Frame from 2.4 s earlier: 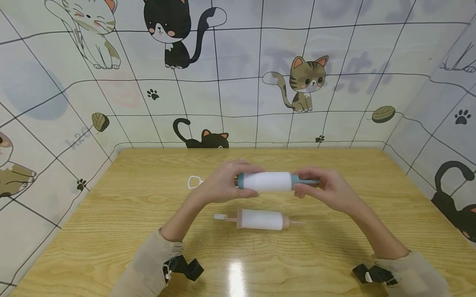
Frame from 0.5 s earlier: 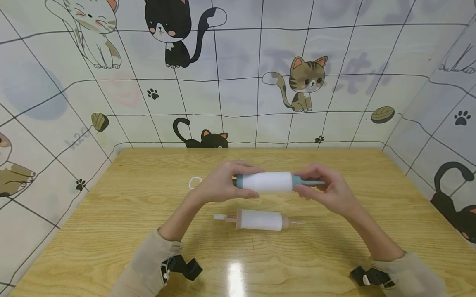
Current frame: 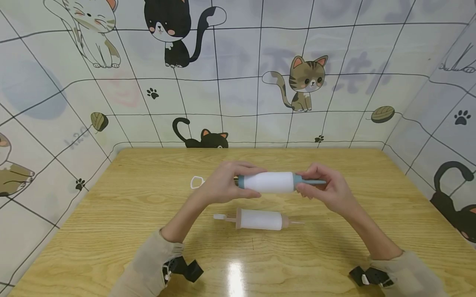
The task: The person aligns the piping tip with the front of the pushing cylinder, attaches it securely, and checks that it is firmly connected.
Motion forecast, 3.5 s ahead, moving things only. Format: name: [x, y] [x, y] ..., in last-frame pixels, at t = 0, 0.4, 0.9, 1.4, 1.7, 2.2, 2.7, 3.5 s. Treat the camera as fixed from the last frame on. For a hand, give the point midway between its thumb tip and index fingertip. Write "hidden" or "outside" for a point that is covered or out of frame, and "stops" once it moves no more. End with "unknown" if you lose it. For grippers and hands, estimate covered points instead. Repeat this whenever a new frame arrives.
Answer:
left hand: [266, 184] [265, 185] [259, 182] [251, 181] [246, 181] [245, 183] [247, 186] [248, 186]
right hand: [304, 185] [300, 185] [303, 179] [298, 176] [292, 180] [290, 185] [292, 189] [292, 191]

